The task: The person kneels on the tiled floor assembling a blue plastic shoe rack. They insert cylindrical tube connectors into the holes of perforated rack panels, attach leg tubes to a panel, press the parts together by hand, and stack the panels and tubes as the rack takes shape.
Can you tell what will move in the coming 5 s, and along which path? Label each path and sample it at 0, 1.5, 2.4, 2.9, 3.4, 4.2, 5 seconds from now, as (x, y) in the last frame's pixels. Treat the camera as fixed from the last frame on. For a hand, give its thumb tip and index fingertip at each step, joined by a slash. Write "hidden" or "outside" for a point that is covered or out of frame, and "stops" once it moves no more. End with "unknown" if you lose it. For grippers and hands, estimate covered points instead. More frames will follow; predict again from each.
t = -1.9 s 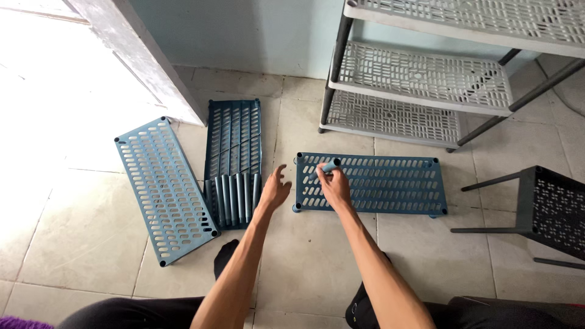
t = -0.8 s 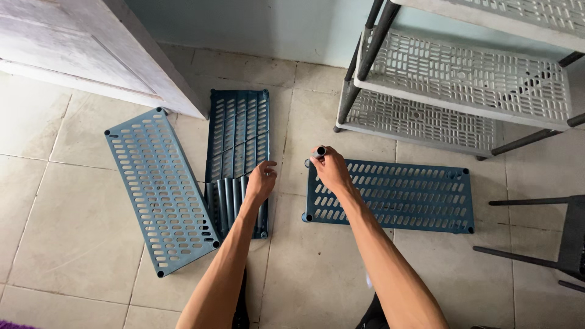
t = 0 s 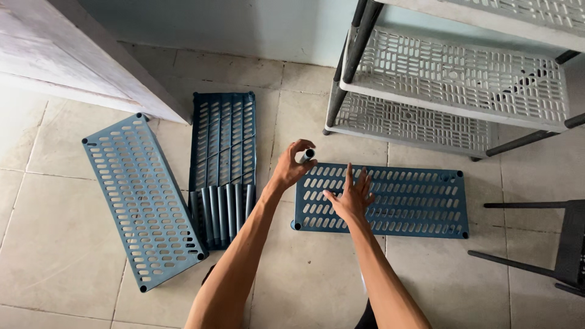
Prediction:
blue perforated rack panel with feet: (381, 200) (381, 200) (381, 200) (381, 200) (381, 200) (374, 185) (377, 185)
blue plastic tube: (306, 156) (309, 150) (314, 153) (311, 156) (308, 141) stops
left hand: (317, 162)/(314, 146) (317, 144)/(304, 162) (324, 144)/(307, 161) (312, 140)/(306, 160) (295, 178)/(277, 161) (290, 188)/(288, 168) (247, 211)/(250, 199)
right hand: (323, 192)/(350, 163) (321, 198)/(346, 168) (325, 200)/(350, 175) (321, 206)/(345, 180) (324, 218)/(346, 191) (319, 221)/(335, 194) (304, 223)/(315, 194)

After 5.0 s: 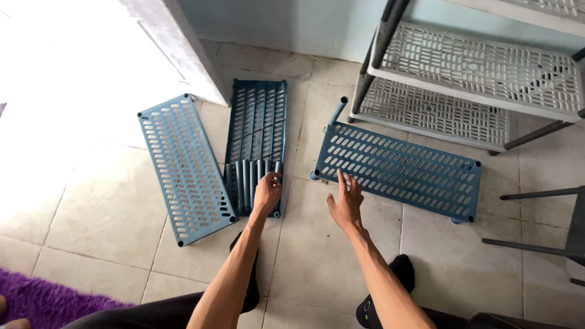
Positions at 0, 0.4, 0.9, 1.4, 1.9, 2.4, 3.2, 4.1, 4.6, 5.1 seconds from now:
blue plastic tube: (278, 171) (276, 179) (276, 176) (305, 157) (319, 157) (324, 156) stops
left hand: (278, 185)/(280, 175) (273, 193)/(272, 187) (277, 188)/(272, 186) (305, 167)/(301, 158) (322, 166)/(323, 163) (326, 166)/(326, 165) (344, 160)/(328, 173) (340, 153)/(327, 170) (333, 148)/(329, 168) (330, 146)/(328, 168)
right hand: (329, 197)/(341, 170) (317, 196)/(323, 170) (326, 195)/(335, 171) (345, 194)/(357, 170) (358, 198)/(372, 177) (362, 194)/(375, 175) (369, 185)/(377, 169) (358, 190)/(367, 164) stops

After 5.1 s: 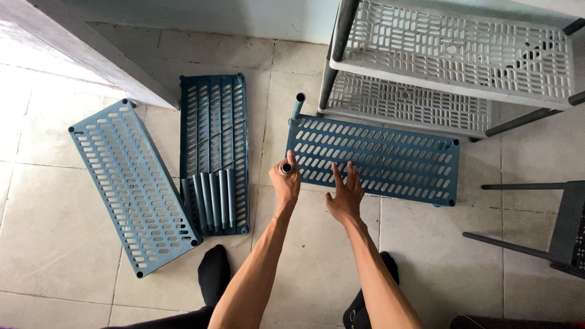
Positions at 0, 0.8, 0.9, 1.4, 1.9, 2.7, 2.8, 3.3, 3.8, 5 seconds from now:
blue plastic tube: (286, 170) (287, 169) (287, 169) (285, 173) (252, 144) stops
blue plastic tube: (231, 197) (231, 197) (231, 197) (231, 197) (231, 197) (231, 197) (231, 197) (222, 191) (217, 199) (401, 255)
left hand: (292, 151)/(291, 175) (293, 153)/(291, 176) (292, 152)/(290, 175) (295, 174)/(286, 167) (260, 198)/(258, 186) (237, 197)/(238, 180) (235, 200)/(236, 184) (237, 206)/(231, 184) (238, 204)/(227, 194) (326, 200)/(333, 191)
right hand: (326, 194)/(335, 163) (327, 197)/(335, 164) (327, 197)/(335, 165) (328, 197)/(335, 169) (333, 213)/(350, 184) (309, 209)/(322, 175) (305, 207)/(317, 173) (304, 206)/(316, 173) (309, 204)/(317, 176) (385, 219)/(382, 218)

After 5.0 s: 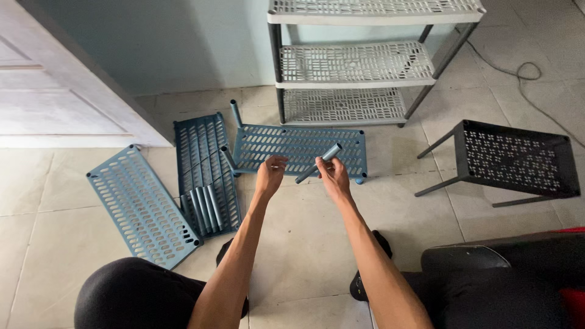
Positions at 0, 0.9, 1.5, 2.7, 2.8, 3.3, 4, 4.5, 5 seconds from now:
blue perforated rack panel with feet: (300, 151) (300, 151) (295, 151) (297, 155) (296, 154) (289, 157) (274, 159) (263, 154) (251, 137)
blue plastic tube: (319, 163) (346, 163) (338, 167) (328, 163) (328, 158) (331, 157) (314, 170) (300, 173) (290, 161)
left hand: (281, 166)/(285, 160) (301, 178)/(294, 170) (297, 175)/(290, 169) (292, 178)/(280, 170) (292, 177)/(279, 169) (287, 172)/(270, 165) (268, 177)/(253, 172) (260, 177)/(252, 168) (253, 178)/(239, 170)
right hand: (317, 159)/(319, 165) (344, 162)/(350, 163) (336, 173)/(342, 176) (326, 169)/(334, 166) (327, 164)/(334, 162) (332, 163)/(336, 160) (313, 176)/(320, 172) (299, 177)/(306, 176) (286, 162)/(291, 167)

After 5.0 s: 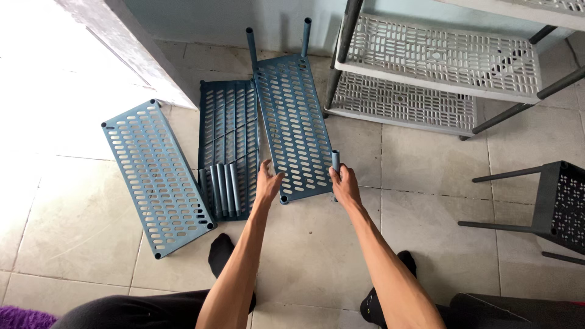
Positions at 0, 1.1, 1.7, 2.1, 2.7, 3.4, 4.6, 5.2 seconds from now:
blue perforated rack panel with feet: (293, 126) (293, 115) (293, 115) (293, 115) (296, 109) stops
blue plastic tube: (335, 169) (307, 166) (284, 179) (289, 179) (289, 174) (287, 176) (287, 173) (287, 180)
left hand: (284, 173)/(269, 159) (254, 160)/(259, 158) (235, 166)/(243, 165) (257, 181)/(260, 164) (307, 166)/(292, 181) (299, 159)/(290, 179) (299, 157)/(295, 176) (263, 181)/(260, 164)
right hand: (330, 167)/(333, 174) (298, 171)/(301, 167) (279, 185)/(281, 179) (308, 183)/(300, 158) (342, 178)/(337, 157) (338, 181)/(335, 161) (329, 184)/(330, 164) (293, 198)/(289, 199)

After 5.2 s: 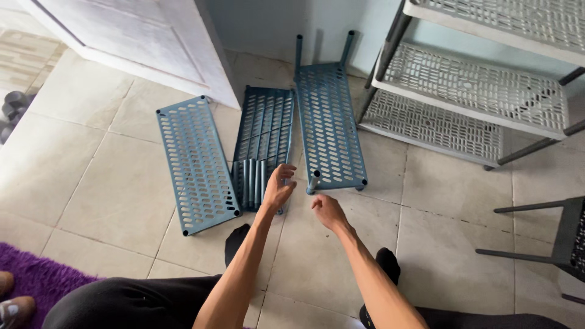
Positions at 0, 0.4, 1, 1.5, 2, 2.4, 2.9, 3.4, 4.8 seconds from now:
blue plastic tube: (263, 181) (263, 181) (263, 181) (259, 180) (269, 166) (309, 157) (387, 165) (407, 174) (385, 179)
left hand: (293, 184)/(293, 168) (249, 177)/(251, 169) (233, 175)/(234, 169) (234, 177)/(234, 171) (250, 173)/(250, 166) (294, 167)/(294, 158) (337, 173)/(338, 166) (350, 172)/(353, 166) (350, 201)/(350, 183)
right hand: (318, 205)/(314, 206) (282, 201)/(279, 192) (260, 189)/(268, 173) (260, 192)/(271, 169) (267, 172)/(273, 174) (301, 163)/(302, 167) (374, 164)/(369, 172) (393, 170)/(388, 174) (375, 181)/(377, 180)

